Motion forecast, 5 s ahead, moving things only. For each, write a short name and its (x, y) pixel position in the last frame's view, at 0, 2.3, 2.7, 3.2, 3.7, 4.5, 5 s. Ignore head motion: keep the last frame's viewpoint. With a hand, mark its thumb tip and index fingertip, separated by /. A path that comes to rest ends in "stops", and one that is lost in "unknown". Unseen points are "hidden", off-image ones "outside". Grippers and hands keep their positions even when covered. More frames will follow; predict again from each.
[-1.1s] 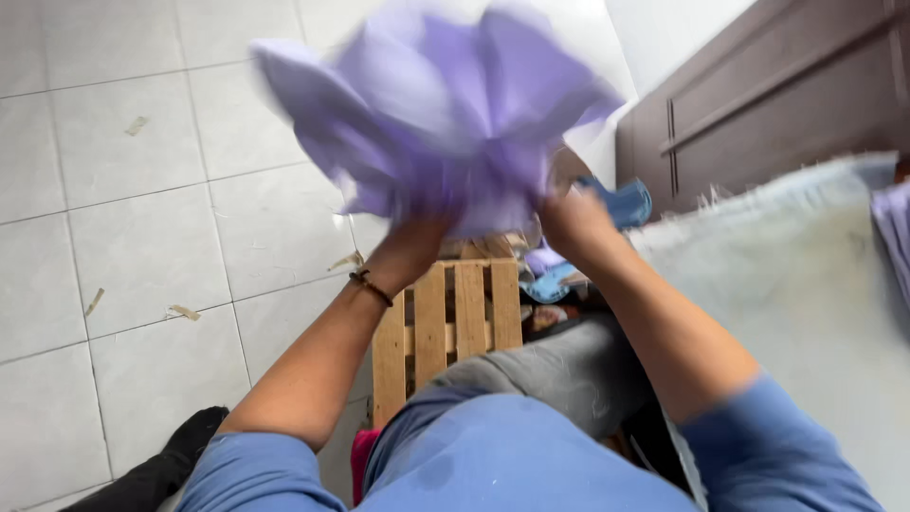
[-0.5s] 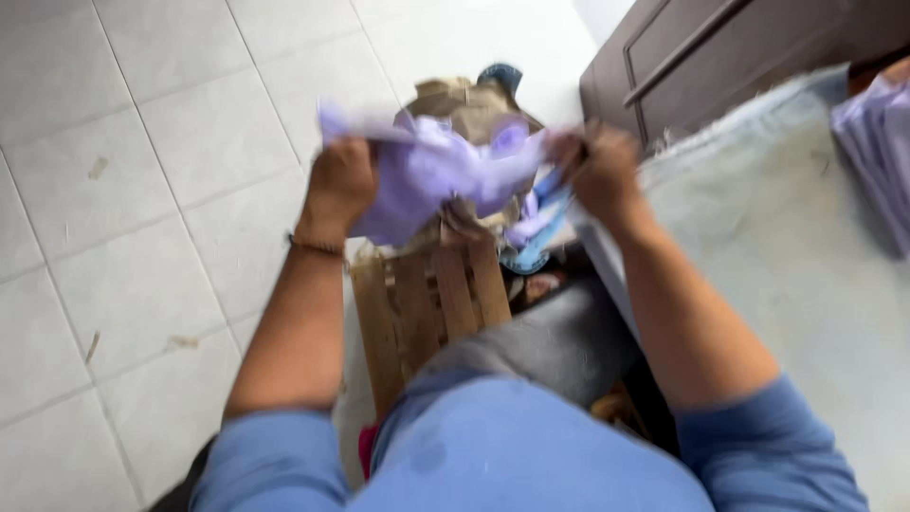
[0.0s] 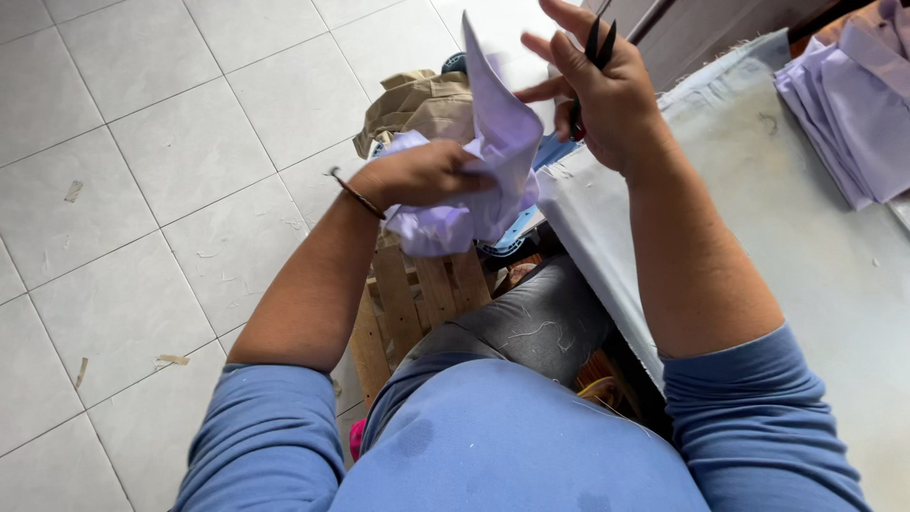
lavender button-up shirt: (476, 178) outside (821, 337) (792, 322) (816, 328) (844, 347) (790, 324)
red and green thread snips: (589, 74) hidden hidden hidden (793, 426) outside outside
left hand: (488, 186)/(490, 196) outside/(869, 185) (686, 278)/(733, 261) (700, 241)/(717, 238) (721, 232)/(721, 222) (758, 292)/(756, 282) (742, 276)/(735, 273)
right hand: (553, 41)/(545, 4) outside (760, 454)/(773, 432) (831, 468)/(821, 468) (810, 418)/(832, 421) (828, 298)/(842, 279) (743, 248)/(757, 225)

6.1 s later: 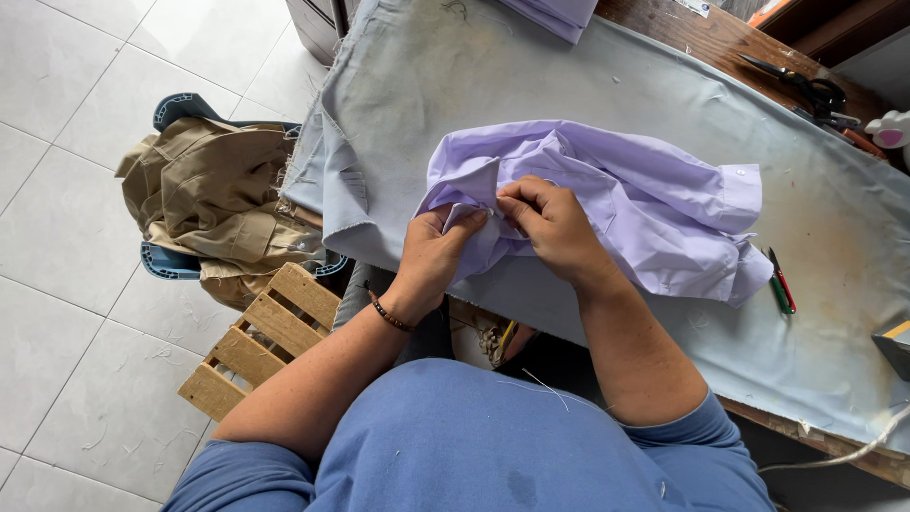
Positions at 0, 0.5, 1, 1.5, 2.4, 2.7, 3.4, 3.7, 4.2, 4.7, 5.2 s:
lavender button-up shirt: (583, 199) (583, 203) (577, 201) (573, 209) (573, 211) (575, 212) (573, 206) (528, 197) (520, 220) (497, 225) (487, 225)
left hand: (486, 211)/(486, 215) (487, 206)/(485, 200) (491, 233)/(491, 203) (468, 231)/(464, 240) (475, 219)/(476, 227) (470, 229)/(468, 234) (469, 212)/(459, 217) (439, 91)/(430, 91) (477, 134)/(475, 126) (466, 171)/(461, 170) (473, 168)/(468, 166)
right hand: (501, 197)/(493, 207) (499, 205)/(493, 205) (486, 238)/(487, 225) (471, 232)/(474, 223) (463, 240)/(471, 218) (467, 243)/(472, 220) (483, 238)/(492, 211) (544, 293)/(545, 243) (544, 233)/(558, 208) (500, 157)/(508, 152) (489, 149)/(499, 163)

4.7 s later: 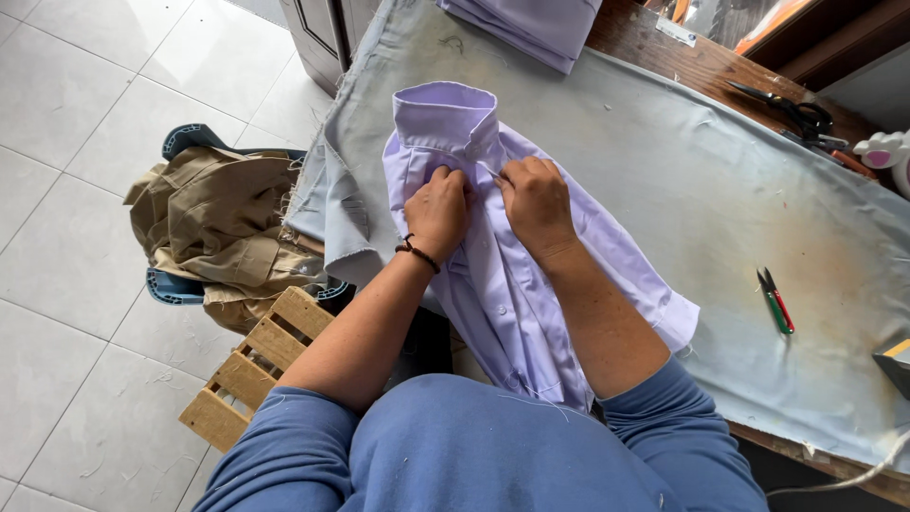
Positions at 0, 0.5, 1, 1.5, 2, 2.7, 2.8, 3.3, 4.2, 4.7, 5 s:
lavender button-up shirt: (498, 249) (487, 249) (487, 256) (492, 256) (488, 261) (487, 268) (488, 269) (487, 264) (488, 263) (491, 254) (495, 255)
left hand: (466, 197)/(462, 195) (473, 194)/(468, 192) (478, 213)/(478, 202) (478, 215)/(475, 205) (477, 218)/(472, 210) (461, 225)/(454, 207) (459, 225)/(442, 203) (460, 222)/(436, 206) (464, 223)/(468, 229) (477, 188)/(476, 196) (491, 188)/(489, 173)
right hand: (499, 183)/(507, 179) (488, 178)/(498, 192) (486, 204)/(491, 207) (485, 212)/(484, 208) (484, 222)/(480, 218) (469, 233)/(470, 217) (467, 235)/(469, 218) (466, 233)/(468, 216) (467, 234)/(471, 217) (481, 205)/(492, 183) (505, 243)/(521, 237)

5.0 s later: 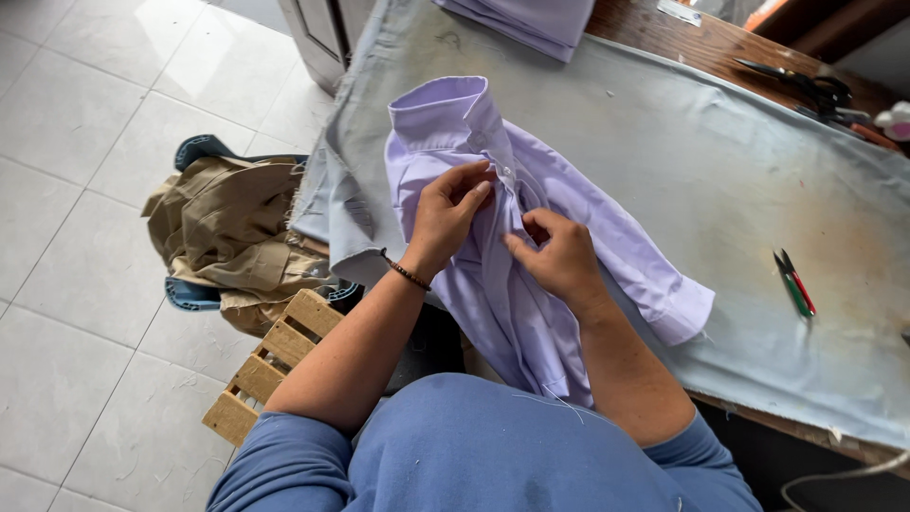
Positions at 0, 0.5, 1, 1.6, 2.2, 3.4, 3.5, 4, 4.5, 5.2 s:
lavender button-up shirt: (498, 249) (522, 252) (521, 256) (533, 253) (525, 236) (520, 258) (520, 257) (520, 258) (516, 259) (510, 257)
left hand: (489, 182)/(488, 166) (525, 239)/(509, 236) (525, 236)/(515, 233) (514, 231)/(511, 230) (518, 242)/(511, 240) (523, 238)/(520, 238) (521, 238)/(518, 238) (517, 237)/(517, 236) (512, 242)/(511, 238) (499, 238)/(503, 238)
right hand: (507, 236)/(523, 229) (532, 222)/(536, 228) (520, 262)/(533, 252) (645, 206)/(667, 194) (533, 233)/(535, 241) (530, 244)/(529, 239) (528, 245)/(527, 241) (534, 236)/(529, 235) (520, 248)/(520, 248) (502, 253)/(505, 233)

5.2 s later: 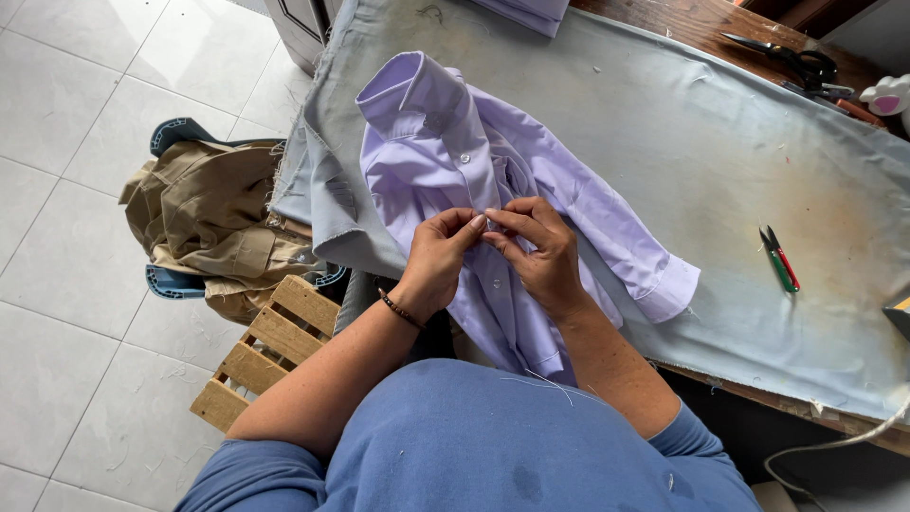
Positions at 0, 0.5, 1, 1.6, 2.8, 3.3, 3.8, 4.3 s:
lavender button-up shirt: (495, 235) (491, 237) (489, 242) (490, 242) (496, 207) (496, 202) (496, 210) (492, 209)

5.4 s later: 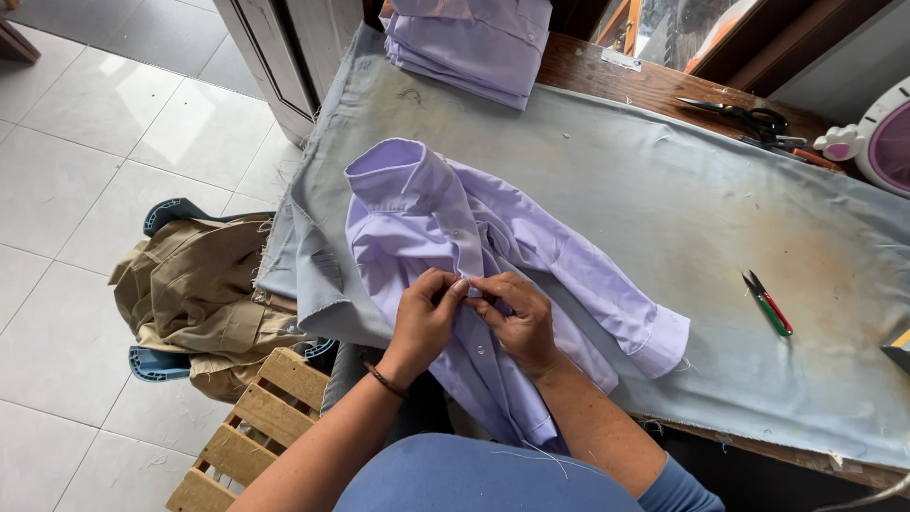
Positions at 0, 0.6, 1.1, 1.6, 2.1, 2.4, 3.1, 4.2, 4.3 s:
lavender button-up shirt: (473, 274) (476, 269) (507, 283) (515, 283) (513, 281) (513, 281) (506, 286) stops
left hand: (465, 281)/(467, 290) (472, 274)/(476, 285) (502, 239)/(493, 229) (519, 294)/(512, 296) (520, 296)/(516, 294) (519, 295)/(513, 295) (506, 302)/(504, 298) (503, 300)/(508, 306) (502, 300)/(506, 307)
right hand: (466, 297)/(471, 281) (475, 282)/(471, 273) (537, 285)/(549, 280) (543, 290)/(544, 294) (537, 294)/(531, 294) (531, 298)/(528, 293) (511, 310)/(511, 299) (496, 318)/(506, 295) (494, 319)/(504, 295)

